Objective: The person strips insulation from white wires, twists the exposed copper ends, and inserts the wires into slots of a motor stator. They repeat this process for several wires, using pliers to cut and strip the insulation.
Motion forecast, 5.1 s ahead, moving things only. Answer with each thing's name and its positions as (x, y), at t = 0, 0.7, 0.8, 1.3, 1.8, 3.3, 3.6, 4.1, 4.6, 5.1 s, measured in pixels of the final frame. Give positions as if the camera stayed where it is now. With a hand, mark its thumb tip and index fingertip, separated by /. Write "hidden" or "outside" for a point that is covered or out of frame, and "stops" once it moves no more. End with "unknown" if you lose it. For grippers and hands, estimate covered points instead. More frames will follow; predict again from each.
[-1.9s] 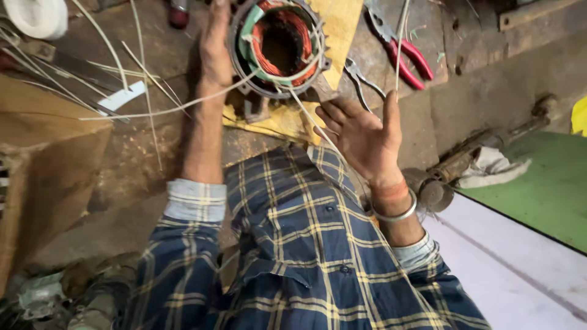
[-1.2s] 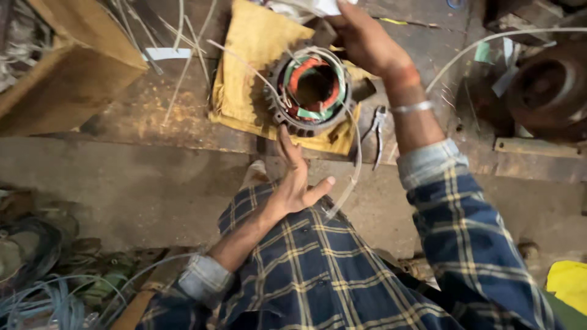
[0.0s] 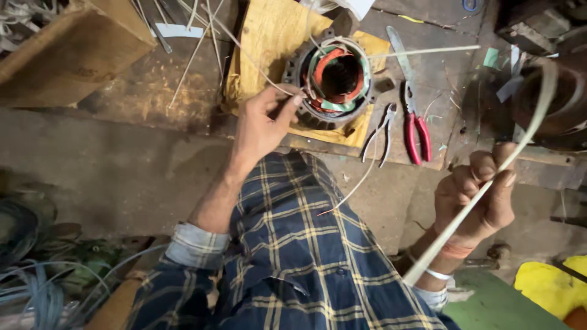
long white insulation sleeve: (500, 170) (426, 9) (426, 9) outside outside outside outside (505, 98) (531, 97) (466, 47)
left hand: (298, 99)/(299, 91) (308, 103)/(312, 84) (310, 103)/(313, 87) (315, 102)/(317, 84) (311, 104)/(316, 93) (304, 98)/(316, 83) (303, 102)/(307, 79) (441, 202)/(468, 192) (468, 200)/(493, 192) (418, 152)/(422, 142)
right hand: (503, 175)/(494, 156) (370, 34)/outside (363, 33)/outside (316, 45)/(325, 7) (321, 77)/(314, 65) (375, 52)/(366, 25) (405, 46)/(400, 19) (456, 170)/(443, 165) (471, 201)/(459, 197) (427, 176)/(409, 169)

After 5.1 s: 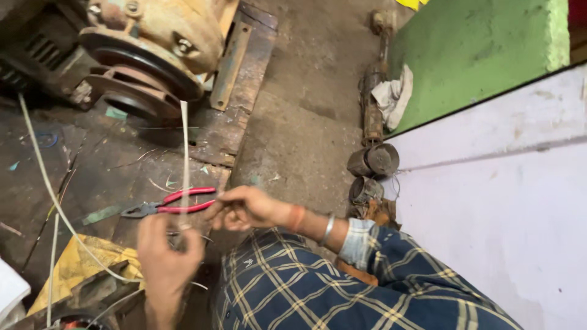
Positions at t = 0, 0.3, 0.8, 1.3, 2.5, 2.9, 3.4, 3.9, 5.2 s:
dark metal cutting pliers: (181, 239) (182, 236) (211, 232) (204, 234) (165, 224) stops
long white insulation sleeve: (55, 202) (86, 177) (114, 192) (120, 181) (38, 288) stops
short white insulation sleeve: hidden hidden (123, 208) (154, 193) outside (51, 309) outside hidden hidden
left hand: (184, 227)/(174, 224) (164, 238)/(160, 242) (164, 249)/(160, 249) (176, 242)/(172, 240) outside outside unknown
right hand: (216, 214)/(210, 224) (202, 268)/(182, 243) (233, 245)/(224, 250) (230, 237)/(209, 239) (180, 279)/(152, 270) (136, 237)/(131, 264) (112, 300)/(121, 299) unknown

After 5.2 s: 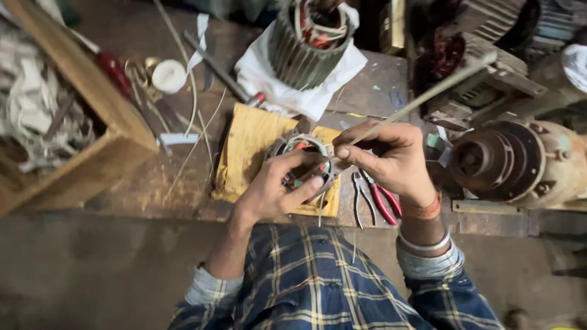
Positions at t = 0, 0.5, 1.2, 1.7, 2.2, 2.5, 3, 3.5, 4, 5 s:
long white insulation sleeve: (383, 159) (383, 159) (383, 159) (383, 159) (383, 159) (386, 159) (378, 162) (381, 156) (401, 154) (335, 95)
short white insulation sleeve: (417, 101) (373, 115) (326, 142) (281, 153) (271, 183) (273, 223) (272, 207) stops
left hand: (320, 179)/(322, 161) (327, 181)/(318, 157) (303, 186)/(292, 149) (294, 186)/(283, 162) (277, 195)/(271, 190) (274, 202)/(274, 189) (261, 134)/(264, 127) (288, 148)/(290, 133) (282, 160)/(281, 151) (286, 150)/(285, 140)
right hand: (344, 151)/(346, 144) (330, 167)/(331, 164) (295, 183)/(295, 177) (284, 187)/(291, 177) (292, 203)/(294, 188) (362, 178)/(363, 194) (337, 194)/(336, 204) (338, 210)/(337, 215) (394, 206)/(384, 202) (305, 135)/(302, 120)

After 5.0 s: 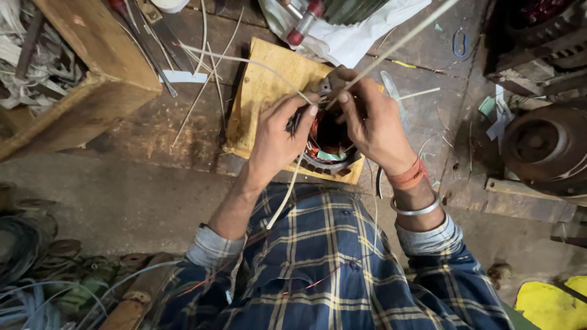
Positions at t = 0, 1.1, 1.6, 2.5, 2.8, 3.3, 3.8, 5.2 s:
dark metal cutting pliers: (380, 182) (380, 182) (380, 182) (380, 182) (380, 182) (380, 182) (380, 182) (375, 194)
long white insulation sleeve: (394, 48) (407, 32) (404, 20) (519, 14) (541, 12) outside (426, 147) (332, 99)
left hand: (314, 111)/(314, 98) (317, 109)/(317, 94) (313, 108)/(315, 96) (320, 106)/(321, 93) (320, 106)/(321, 93) (270, 113)/(266, 99) (395, 243)/(411, 236) (388, 174)/(385, 169)
right hand: (341, 96)/(340, 74) (328, 103)/(331, 91) (336, 92)/(328, 77) (451, 56)/(443, 24) (462, 60)/(446, 30) (542, 108)/(522, 82) (404, 216)/(391, 216) (361, 201)/(361, 196)

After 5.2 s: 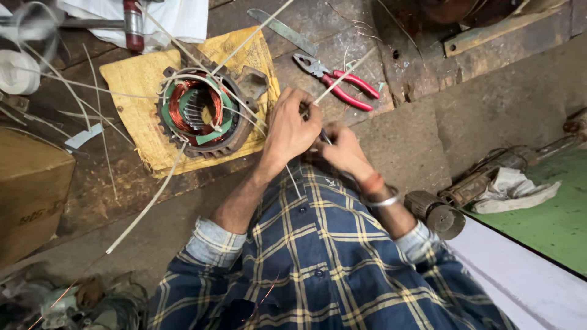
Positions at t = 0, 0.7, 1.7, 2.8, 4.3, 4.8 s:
dark metal cutting pliers: (321, 131) (336, 127) (327, 134) (307, 106) stops
long white insulation sleeve: (206, 70) (211, 80) (236, 75) stops
short white insulation sleeve: (347, 73) (358, 85) (362, 58) (421, 61) hidden hidden
left hand: (313, 106)/(309, 102) (317, 112)/(311, 105) (345, 79)/(341, 67) (27, 151)/(34, 121) unknown
right hand: (315, 146)/(315, 140) (350, 150)/(336, 142) (323, 137)/(321, 120) (326, 91)/(323, 65) unknown

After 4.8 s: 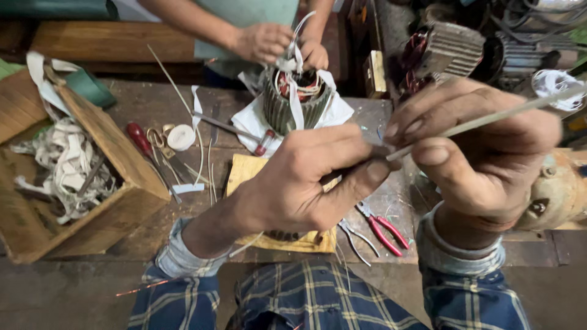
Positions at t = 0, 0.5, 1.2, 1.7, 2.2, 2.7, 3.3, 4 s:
short white insulation sleeve: (491, 118) (438, 99) (420, 110) (403, 117) (471, 122) (522, 109) (411, 107) (413, 115)
left hand: (379, 174)/(381, 167) (300, 167)/(307, 167) (298, 164)/(296, 164) (305, 175)/(311, 162) (349, 186)/(340, 172) (353, 152)/(346, 148) (327, 152)/(323, 145) (310, 170)/(309, 161)
right hand: (424, 139)/(421, 129) (376, 138)/(376, 125) (358, 141)/(363, 132) (347, 151)/(351, 144) (372, 146)/(379, 136) (371, 147)/(372, 136) (345, 138)/(348, 135) (335, 157)/(343, 161)

